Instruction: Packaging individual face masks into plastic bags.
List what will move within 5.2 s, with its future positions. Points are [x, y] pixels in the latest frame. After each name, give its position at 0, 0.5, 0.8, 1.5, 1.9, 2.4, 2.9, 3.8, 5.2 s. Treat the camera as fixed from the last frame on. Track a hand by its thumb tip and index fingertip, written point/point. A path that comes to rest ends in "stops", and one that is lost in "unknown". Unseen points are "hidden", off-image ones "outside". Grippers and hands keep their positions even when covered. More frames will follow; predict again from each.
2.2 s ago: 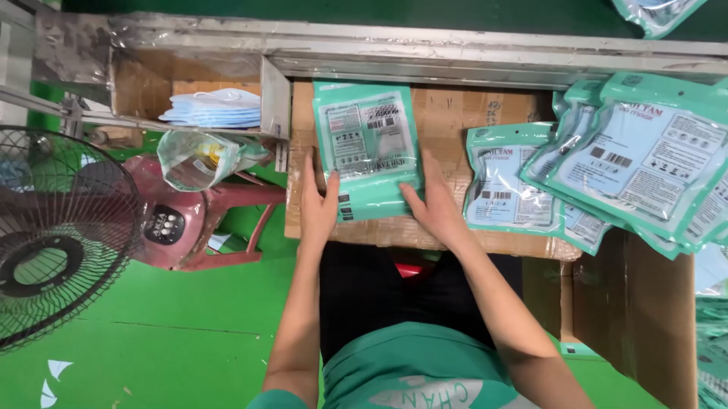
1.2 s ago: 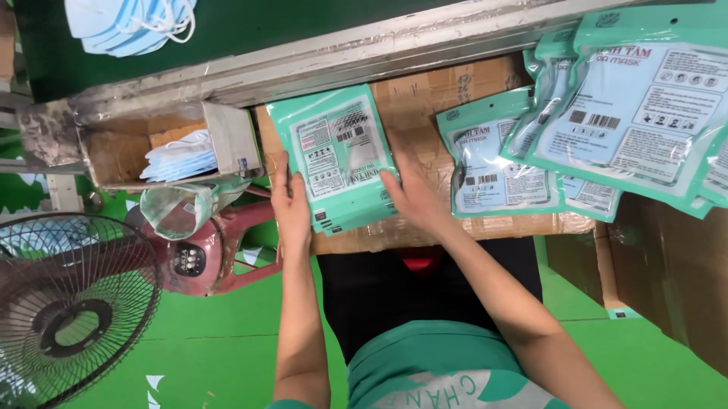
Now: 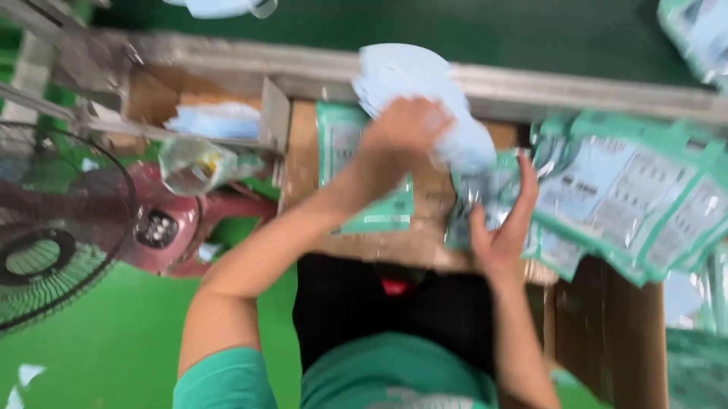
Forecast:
bunch of blue masks 1: [421, 100] [447, 240] [445, 249] [408, 220] [409, 222] [438, 221] [418, 186] [435, 259] hidden
green mask bag 1: [364, 165] [364, 165] [364, 165] [369, 159] [358, 160] [416, 166] [444, 186] [442, 254] hidden
green mask bag 2: hidden hidden hidden hidden hidden hidden hidden [385, 174] [359, 159]
left hand: [425, 144]/[453, 118] [436, 268]/[420, 202] [431, 252]/[425, 210] [382, 209]/[389, 196] [380, 201]/[381, 196] [385, 214]/[362, 189] [427, 226]/[422, 212] [397, 242]/[397, 241] [443, 190]/[437, 170]
right hand: [479, 204]/[522, 162] [442, 256]/[470, 215] [445, 254]/[465, 215] [428, 216]/[430, 199] [424, 214]/[423, 207] [451, 216]/[459, 205] [446, 238]/[444, 226] [490, 244]/[497, 234] outside

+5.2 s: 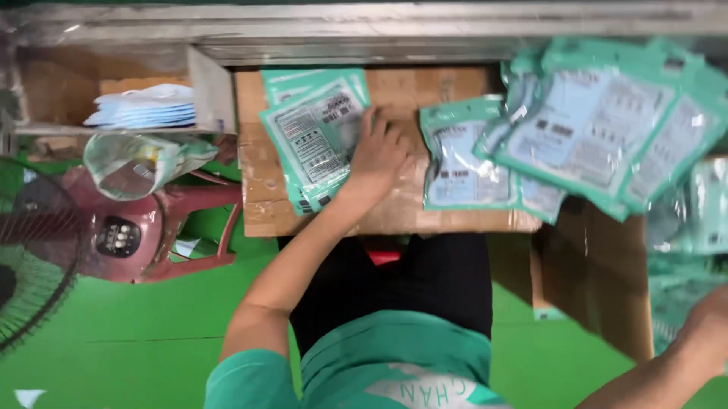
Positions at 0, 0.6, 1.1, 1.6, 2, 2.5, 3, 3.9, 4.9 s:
stack of empty green bags: [318, 139] [285, 170] stops
bunch of blue masks 2: hidden outside [424, 234] [415, 228] [416, 230] [415, 210] [363, 204] [387, 212] [414, 243]
green mask bag 2: [318, 139] [321, 152] [321, 152] [321, 152] [321, 152] [321, 152] [310, 152] [343, 171] [412, 241]
left hand: [412, 160]/[403, 139] outside [411, 236]/[426, 210] [413, 242]/[395, 187] [411, 232]/[387, 177] [384, 223]/[377, 191] [346, 195]/[345, 173] [370, 215]/[364, 198] [385, 247]/[379, 237]
right hand: [723, 301]/[709, 309] [427, 201]/[427, 178] [441, 210]/[449, 186] [408, 241]/[464, 169] [416, 239]/[460, 175] [443, 208]/[445, 192] [383, 189]/[388, 168] [402, 203]/[413, 183] [457, 218]/[472, 196]

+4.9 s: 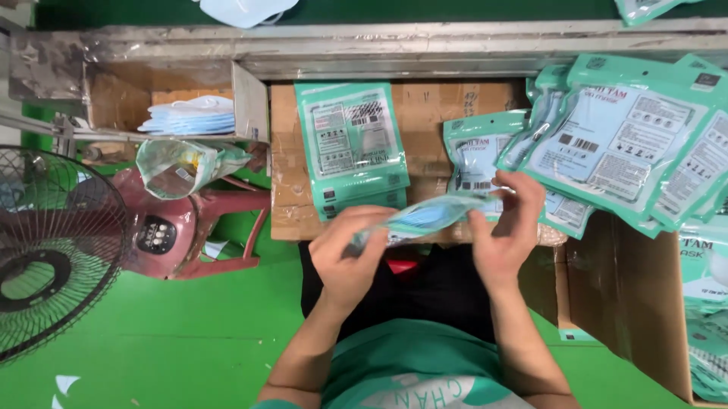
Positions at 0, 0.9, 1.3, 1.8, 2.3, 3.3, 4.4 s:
bunch of blue masks 2: [423, 217] [480, 238] outside outside outside outside hidden
green mask bag 2: [423, 219] [478, 234] outside outside outside outside hidden
bunch of filled mask bags: [620, 139] [620, 139] [620, 139] [620, 139] [657, 138] [637, 164] [665, 130]
filled green mask bag: [483, 153] [483, 153] [483, 153] [501, 184] [538, 184] hidden [553, 185]
left hand: [397, 228]/[391, 218] [437, 196]/[442, 191] [474, 190]/[450, 168] [494, 193]/[463, 161] [538, 184]/[527, 150] [502, 228]/[497, 176] [317, 170]/[289, 148]
right hand: [471, 203]/[485, 180] [481, 252]/[502, 224] outside [620, 205]/[655, 173] [598, 206]/[585, 143] [687, 205]/outside [406, 160]/[417, 133]

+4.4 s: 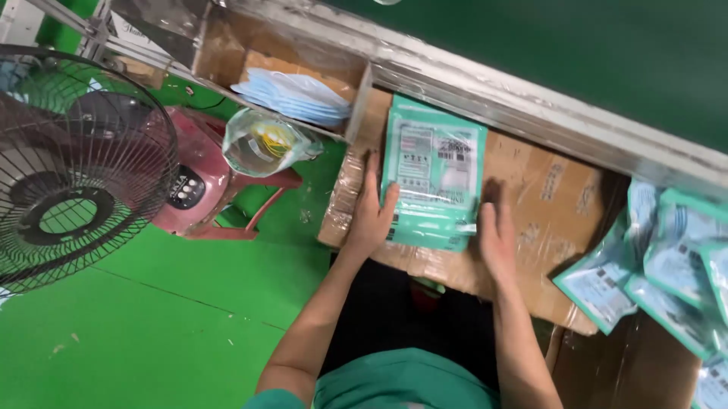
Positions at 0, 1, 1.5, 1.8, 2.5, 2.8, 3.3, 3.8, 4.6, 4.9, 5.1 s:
bunch of blue masks 3: hidden [654, 167] [592, 263] [578, 273] [571, 255] [575, 252] [576, 255] [573, 251] [473, 233] [483, 253] [511, 249]
green mask bag 3: [435, 165] [453, 153] [453, 153] [453, 153] [453, 153] [453, 153] [453, 153] [453, 153] [438, 161] [465, 169] [480, 187]
left hand: [396, 183]/[374, 149] [565, 178]/[590, 173] [516, 256]/[527, 187] [498, 258]/[515, 236] [504, 264]/[506, 225] [520, 270]/[516, 205] [516, 266]/[519, 207] [510, 244]/[518, 205] [432, 210]/[434, 206] [458, 204]/[457, 200] [479, 250]/[489, 243]
right hand: [480, 203]/[498, 180] [596, 226]/[679, 188] [521, 262]/[588, 221] [521, 271]/[617, 227] [525, 272]/[606, 227] [528, 265]/[570, 237] [522, 262]/[588, 231] [555, 261]/[570, 240] [479, 219]/[490, 202] [479, 232]/[494, 229] [504, 225]/[516, 219]

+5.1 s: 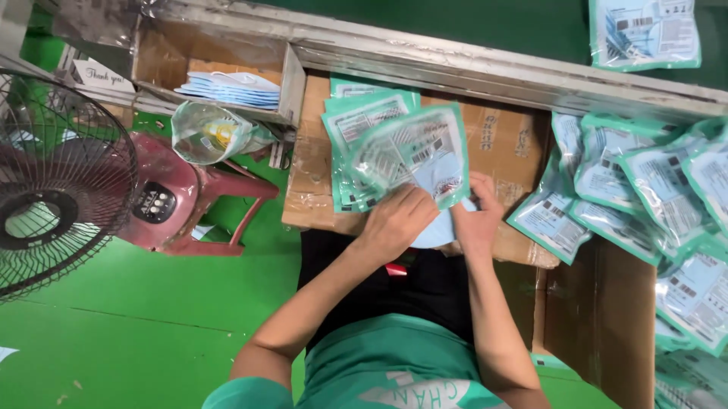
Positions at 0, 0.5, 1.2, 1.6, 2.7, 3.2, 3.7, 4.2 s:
bunch of blue masks 3: [439, 202] [442, 195] [451, 210] [457, 219] [511, 225] outside outside hidden
green mask bag 3: [412, 157] [417, 148] [448, 223] [464, 216] [517, 219] outside outside hidden
left hand: [425, 216]/[431, 207] [422, 202]/[413, 180] [447, 225]/[448, 201] [418, 212]/[419, 201] [432, 207]/[434, 185] [452, 241]/[460, 224] [459, 248]/[468, 235] [446, 228]/[456, 215]
right hand: [447, 191]/[457, 183] [456, 200]/[461, 183] [466, 239]/[477, 221] [499, 207]/[503, 200] [537, 234]/[587, 217] outside outside [617, 241]/[622, 226]

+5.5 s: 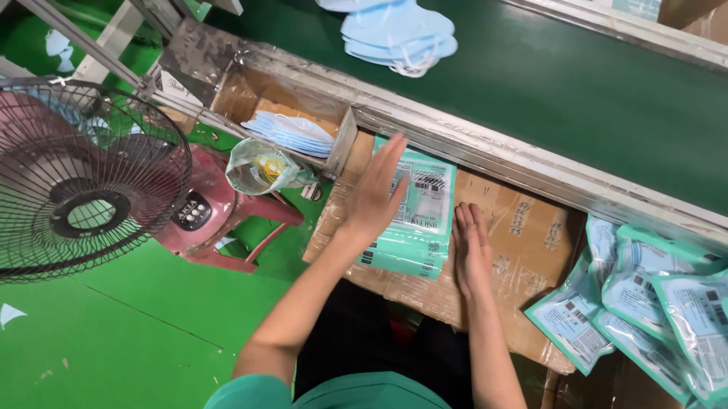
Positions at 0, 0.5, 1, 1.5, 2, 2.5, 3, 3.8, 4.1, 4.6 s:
bunch of blue masks 4: [398, 34] [453, 48] [544, 299] [516, 307] [524, 294] [567, 333] [546, 312] [452, 284] [459, 291] [482, 245]
green mask bag 4: [414, 202] [415, 204] [415, 204] [415, 204] [415, 204] [417, 205] [415, 204] [440, 232] [444, 234] [465, 235]
left hand: [407, 180]/[402, 139] [469, 79]/[482, 55] [497, 327]/[511, 237] [492, 322]/[495, 253] [414, 253]/[423, 243] [406, 250]/[416, 244] [408, 245]/[411, 244] [444, 293]/[450, 282] [445, 276]/[441, 252] [464, 292]/[464, 274]
right hand: [470, 222]/[474, 204] [499, 245]/[506, 225] [512, 309]/[531, 292] [495, 309]/[557, 279] [540, 307]/[549, 292] [553, 310]/[534, 301] [518, 292]/[506, 284] [460, 273]/[476, 262] [462, 282]/[478, 262] [475, 290]/[471, 279]

